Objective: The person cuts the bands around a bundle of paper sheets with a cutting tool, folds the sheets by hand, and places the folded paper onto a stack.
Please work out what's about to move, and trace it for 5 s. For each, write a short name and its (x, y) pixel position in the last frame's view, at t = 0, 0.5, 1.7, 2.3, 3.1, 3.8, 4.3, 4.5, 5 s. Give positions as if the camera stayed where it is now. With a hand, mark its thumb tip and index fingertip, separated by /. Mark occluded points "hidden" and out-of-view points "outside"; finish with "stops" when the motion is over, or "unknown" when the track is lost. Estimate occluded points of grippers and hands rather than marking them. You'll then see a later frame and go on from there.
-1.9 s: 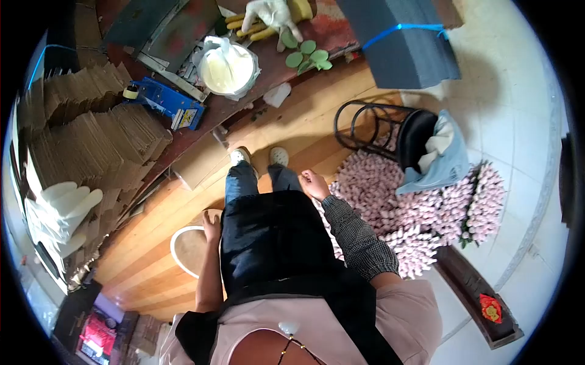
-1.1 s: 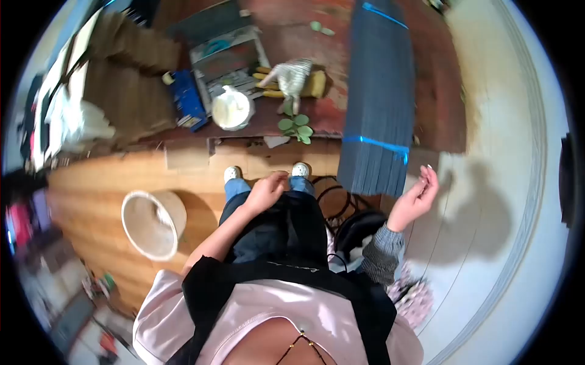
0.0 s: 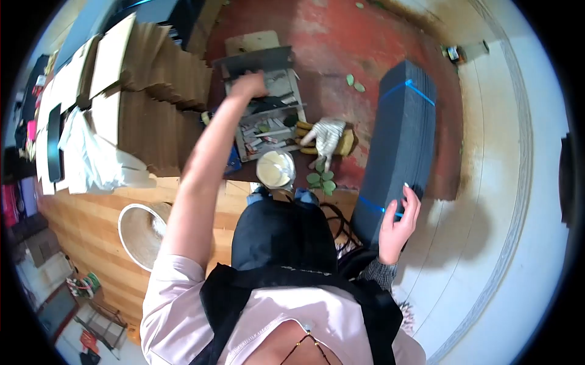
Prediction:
teal-handled scissors: (271, 96) (272, 91) (395, 237) (402, 249) (396, 250) (446, 190) (430, 117) (431, 127) (438, 123)
bundle of long black paper sheets: (399, 148) (399, 148) (388, 156) (381, 155) (383, 161) (392, 147) stops
blue plastic band: (378, 208) (378, 208) (403, 215) (400, 214) (406, 215) (383, 190) stops
blue plastic band: (409, 86) (409, 86) hidden hidden hidden (425, 98) (416, 91) (420, 94) (370, 106)
left hand: (268, 92)/(259, 73) (262, 97)/(257, 88) (398, 238)/(401, 226) (388, 218)/(399, 205) (386, 215)/(393, 209) (398, 241)/(407, 236) (403, 247)/(408, 237) (403, 245)/(409, 235) (405, 243)/(410, 235)
right hand: (397, 201)/(407, 186) (399, 202)/(407, 188) (393, 242)/(408, 234) (409, 254)/(393, 239) (395, 254)/(392, 243) (451, 191)/(439, 174) (432, 107)/(421, 112) (432, 117)/(421, 122) (437, 119)/(429, 113)

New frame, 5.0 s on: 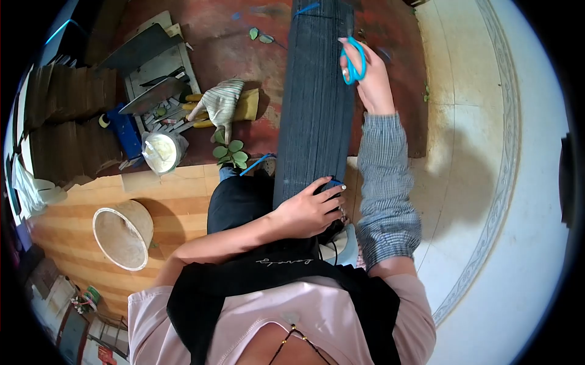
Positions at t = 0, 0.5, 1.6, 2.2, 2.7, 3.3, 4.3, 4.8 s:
teal-handled scissors: (352, 53) (362, 121) (372, 134) stops
bundle of long black paper sheets: (316, 96) (327, 103) (331, 119) (332, 131) (331, 146) stops
left hand: (329, 222)/(337, 212) (341, 223)/(354, 211) (339, 222)/(351, 212) (336, 224)/(350, 216) (303, 193)/(301, 176) (303, 196)/(285, 168) (302, 193)/(291, 175) (306, 198)/(291, 176)
right hand: (347, 45)/(339, 43) (353, 125)/(365, 126) (378, 140)/(377, 122) (380, 160)/(382, 146) (308, 121)/(312, 98) (305, 126)/(323, 98) (311, 122)/(320, 99) unknown

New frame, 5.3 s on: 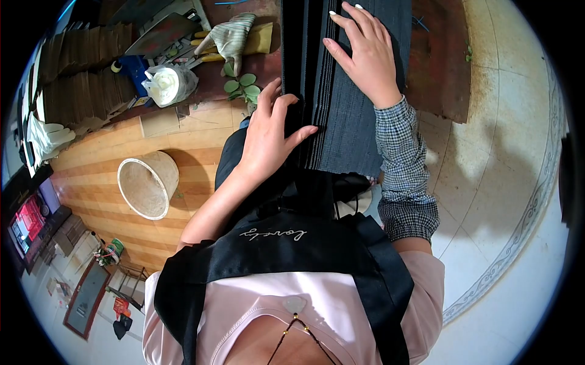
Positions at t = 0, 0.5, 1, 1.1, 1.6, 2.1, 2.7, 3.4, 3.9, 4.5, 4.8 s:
bundle of long black paper sheets: (342, 75) (340, 74) (342, 74) (341, 72) (348, 75) (352, 68) (351, 63) (342, 64) stops
left hand: (311, 129)/(292, 98) (296, 121)/(297, 86) (308, 125)/(299, 87) (296, 122)/(299, 85) (298, 119)/(305, 84) (323, 126)/(308, 88) (316, 126)/(304, 88) (313, 122)/(295, 84) (304, 118)/(295, 84) (313, 125)/(296, 85) (317, 126)/(299, 85)
right hand: (330, 41)/(339, 15) (323, 42)/(333, 16) (323, 43)/(332, 16) (323, 42)/(331, 15) (337, 37)/(338, 9) (334, 38)/(344, 10) (335, 38)/(342, 11) (325, 36)/(326, 10) (321, 40)/(327, 11) (329, 36)/(326, 10) (325, 39)/(331, 13)

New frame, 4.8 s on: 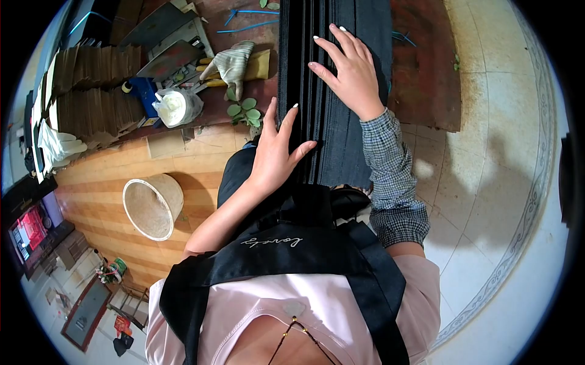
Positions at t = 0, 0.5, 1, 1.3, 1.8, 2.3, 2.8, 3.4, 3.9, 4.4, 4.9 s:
bundle of long black paper sheets: (334, 87) (334, 87) (337, 87) (336, 87) (339, 87) (339, 86) (341, 87) (341, 88) (341, 89) stops
left hand: (312, 143)/(294, 106) (300, 138)/(297, 106) (315, 142)/(295, 105) (308, 141)/(294, 106) (317, 141)/(305, 107) (314, 140)/(310, 110) (316, 142)/(309, 109) (317, 141)/(307, 109) (313, 139)/(308, 106) (323, 145)/(314, 116) (323, 145)/(314, 116)
right hand: (315, 63)/(319, 39) (314, 63)/(324, 35) (319, 61)/(325, 35) (321, 60)/(326, 37) (321, 61)/(329, 39) (329, 59)/(330, 33) (332, 59)/(333, 31) unknown

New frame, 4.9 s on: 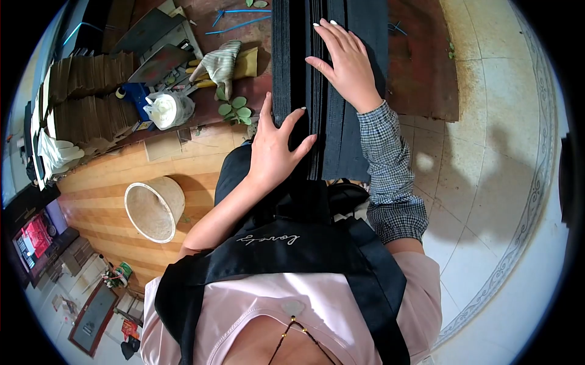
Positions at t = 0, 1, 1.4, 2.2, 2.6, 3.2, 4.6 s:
left hand: (311, 139)/(300, 110) (305, 135)/(299, 108) (307, 138)/(300, 109) (316, 133)/(297, 117) (309, 125)/(300, 101) (299, 123)/(299, 98) unknown
right hand: (306, 60)/(319, 26) (307, 60)/(318, 26) (301, 60)/(315, 23) (318, 45)/(331, 23) stops

